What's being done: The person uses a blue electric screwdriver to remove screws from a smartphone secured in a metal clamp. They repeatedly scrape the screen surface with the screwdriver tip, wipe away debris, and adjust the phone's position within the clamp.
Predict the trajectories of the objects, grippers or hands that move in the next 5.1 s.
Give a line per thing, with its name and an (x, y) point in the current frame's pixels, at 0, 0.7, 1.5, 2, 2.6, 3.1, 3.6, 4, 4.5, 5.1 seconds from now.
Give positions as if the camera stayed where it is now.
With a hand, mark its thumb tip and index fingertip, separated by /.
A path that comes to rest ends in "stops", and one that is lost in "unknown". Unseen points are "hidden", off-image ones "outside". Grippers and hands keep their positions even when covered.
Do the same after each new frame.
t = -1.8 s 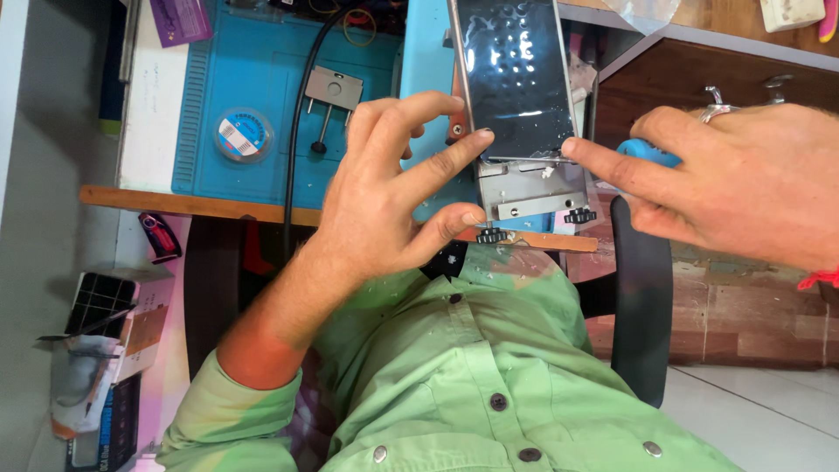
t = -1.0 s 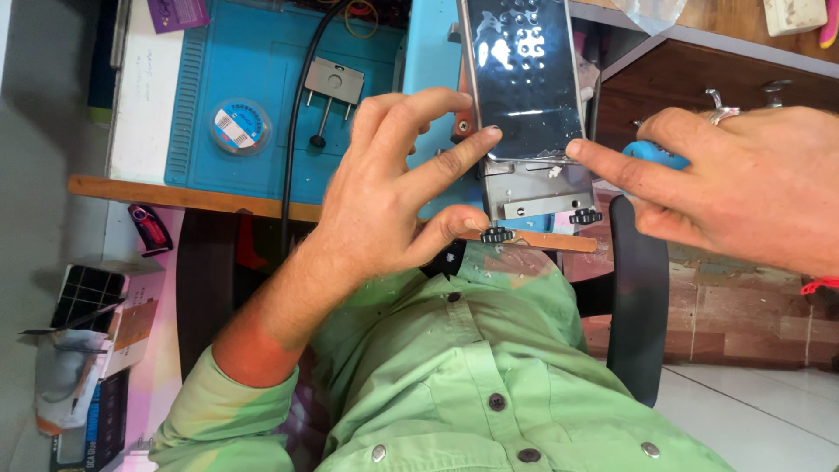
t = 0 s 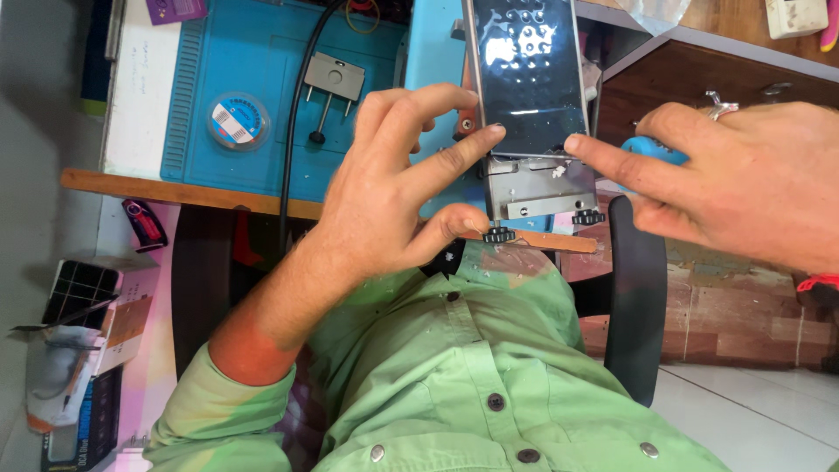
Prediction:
blue electric screwdriver: (657, 153) (659, 157) (705, 188) (706, 210) (716, 218) (709, 219) (708, 224) (712, 215) (703, 209) (709, 217)
smartphone screen in metal clamp: (528, 83) (528, 83) (528, 83) (528, 83) (528, 83) (528, 83) (528, 83) (536, 59) (497, 61) (470, 96)
left hand: (497, 223)/(493, 133) (474, 206)/(486, 132) (499, 247)/(490, 172) (498, 197)/(492, 118) (540, 246)/(538, 122) (586, 260)/(585, 147) outside (515, 236)/(455, 218) (361, 120)/(318, 107) outside
right hand: (644, 204)/(581, 147) (648, 206)/(577, 151) (688, 203)/(636, 148) (679, 212)/(664, 147) (676, 219)/(696, 148) (675, 225)/(694, 155) (672, 230)/(695, 162) (676, 217)/(715, 159) (669, 214)/(706, 152) (677, 236)/(713, 153)

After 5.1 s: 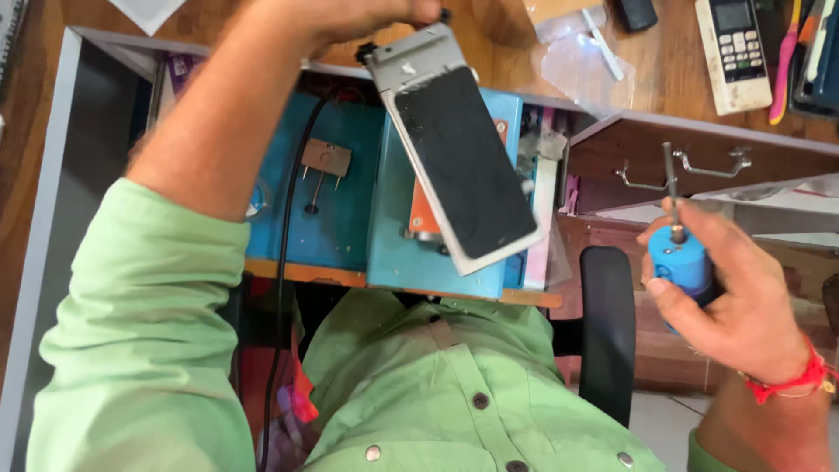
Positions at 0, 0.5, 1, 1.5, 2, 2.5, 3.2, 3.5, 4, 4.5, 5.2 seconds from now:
blue electric screwdriver: (682, 265) (585, 274) (575, 251) (573, 240) (574, 248) (576, 252) (577, 255) (578, 257) (578, 254) (577, 254) (582, 263)
smartphone screen in metal clamp: (458, 155) (460, 200) (466, 165) stops
left hand: (434, 16)/(423, 13) (533, 49)/(527, 53) (439, 113)/(448, 91) (465, 121)/(475, 103) (465, 98)/(484, 113) (466, 91)/(484, 116) (468, 89)/(483, 116) (469, 89)/(482, 115) (472, 90)/(483, 114) (474, 86)/(486, 111) (479, 85)/(489, 112)
right hand: (656, 282)/(677, 206) (572, 296)/(552, 223) (554, 261)/(528, 211) (553, 250)/(525, 203) (556, 257)/(529, 209) (559, 262)/(531, 213) (561, 265)/(535, 216) (562, 267)/(535, 216) (563, 263)/(535, 213) (562, 264)/(533, 214) (567, 270)/(540, 219)

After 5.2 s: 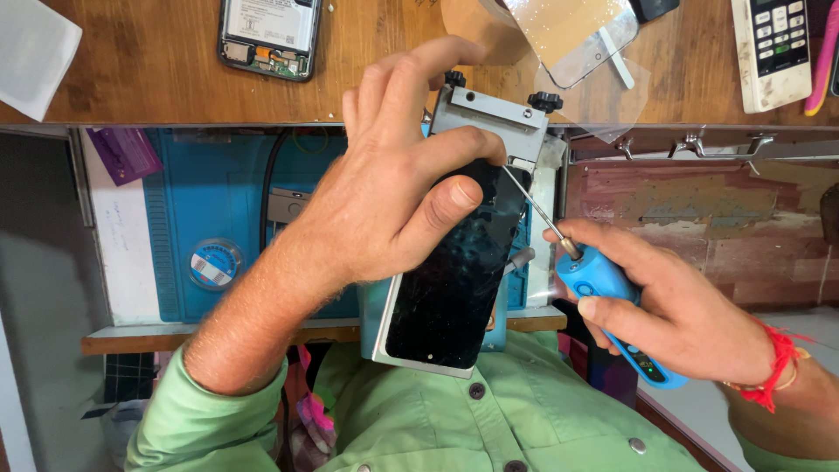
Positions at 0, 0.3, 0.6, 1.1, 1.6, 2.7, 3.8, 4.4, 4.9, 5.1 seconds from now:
blue electric screwdriver: (606, 298) (622, 309) (632, 307) (631, 305) (631, 303) (624, 303) stops
left hand: (480, 196)/(493, 155) (443, 186)/(491, 134) (505, 281)/(482, 155) (505, 290)/(481, 148) (503, 293)/(478, 157) (485, 269)/(480, 155) (479, 260)/(473, 152) (487, 267)/(488, 159) (495, 266)/(498, 161) (482, 260)/(485, 155)
right hand: (588, 308)/(555, 235) (607, 325)/(575, 253) (622, 323)/(590, 247) (620, 323)/(590, 246) (619, 320)/(591, 240) (613, 321)/(585, 245) (606, 321)/(583, 248) stops

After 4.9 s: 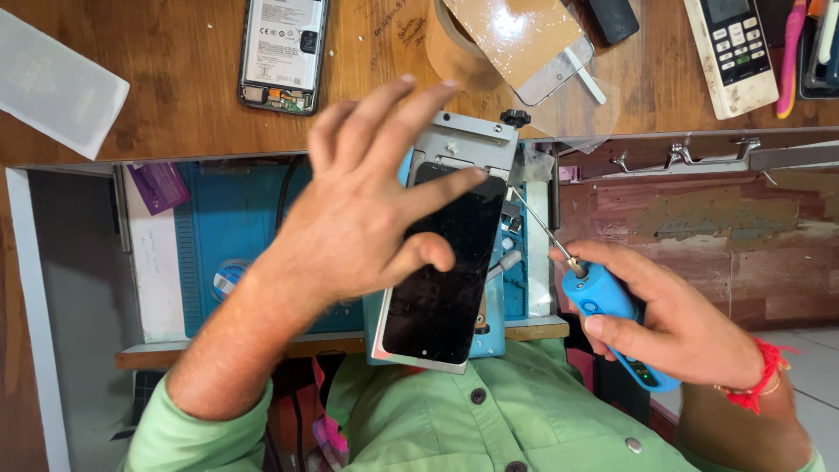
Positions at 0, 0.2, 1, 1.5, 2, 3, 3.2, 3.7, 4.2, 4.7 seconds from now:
blue electric screwdriver: (610, 309) (609, 308) (609, 308) (618, 293) (587, 273) (580, 266) (587, 275) (639, 282) (612, 350) (540, 362)
smartphone screen in metal clamp: (444, 254) (444, 254) (444, 254) (444, 254) (444, 254) (444, 254) (453, 251) (448, 232) (441, 218) (446, 222)
left hand: (465, 264)/(469, 175) (452, 259)/(457, 170) (432, 259)/(431, 173) (460, 386)/(496, 271) (451, 348)/(452, 284) (400, 164)/(442, 129) (420, 95)/(434, 76) (342, 115)/(346, 115) (324, 289)/(316, 287) (397, 332)/(337, 318)
right hand: (595, 326)/(568, 256) (588, 324)/(564, 254) (588, 323)/(563, 254) (603, 310)/(581, 239) (573, 293)/(550, 208) (556, 294)/(544, 216) (573, 298)/(559, 227) (628, 286)/(615, 211) (608, 358)/(570, 284) (514, 363)/(483, 307)

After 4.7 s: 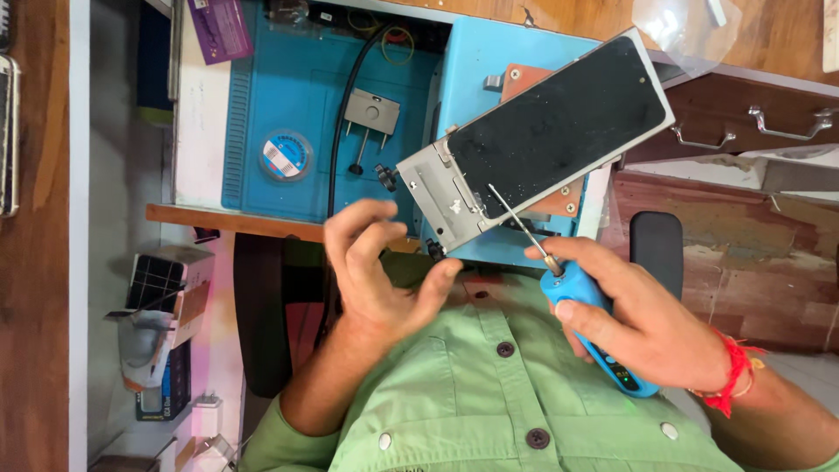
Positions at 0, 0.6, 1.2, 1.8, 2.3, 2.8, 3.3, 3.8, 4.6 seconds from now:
blue electric screwdriver: (587, 312) (585, 318) (585, 319) (588, 318) (591, 319) (594, 321) (597, 323) (597, 324) (609, 317)
left hand: (454, 253)/(397, 225) (502, 291)/(475, 216) (503, 298)/(470, 214) (500, 301)/(471, 217) (499, 304)/(471, 221) (499, 309)/(473, 223) (496, 315)/(472, 224) (495, 316)/(473, 225) (512, 298)/(459, 191)
right hand: (560, 309)/(532, 253) (561, 315)/(527, 257) (559, 317)/(528, 260) (562, 318)/(530, 258) (565, 321)/(535, 264) (567, 324)/(533, 270) (571, 326)/(537, 274) (572, 329)/(541, 273) (592, 323)/(557, 264)

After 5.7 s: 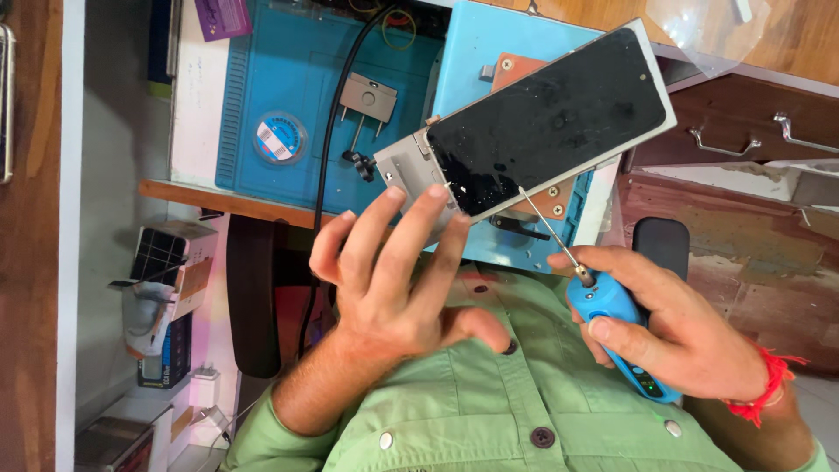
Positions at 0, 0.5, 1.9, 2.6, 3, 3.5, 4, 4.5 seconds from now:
left hand: (518, 332)/(454, 203) (494, 314)/(438, 192) (501, 318)/(437, 189) (507, 311)/(441, 215) (510, 309)/(444, 200) (507, 314)/(438, 206) (509, 320)/(445, 219) (436, 228)/(412, 202)
right hand: (600, 327)/(566, 264) (594, 327)/(562, 261) (584, 330)/(554, 265) (582, 328)/(552, 262) stops

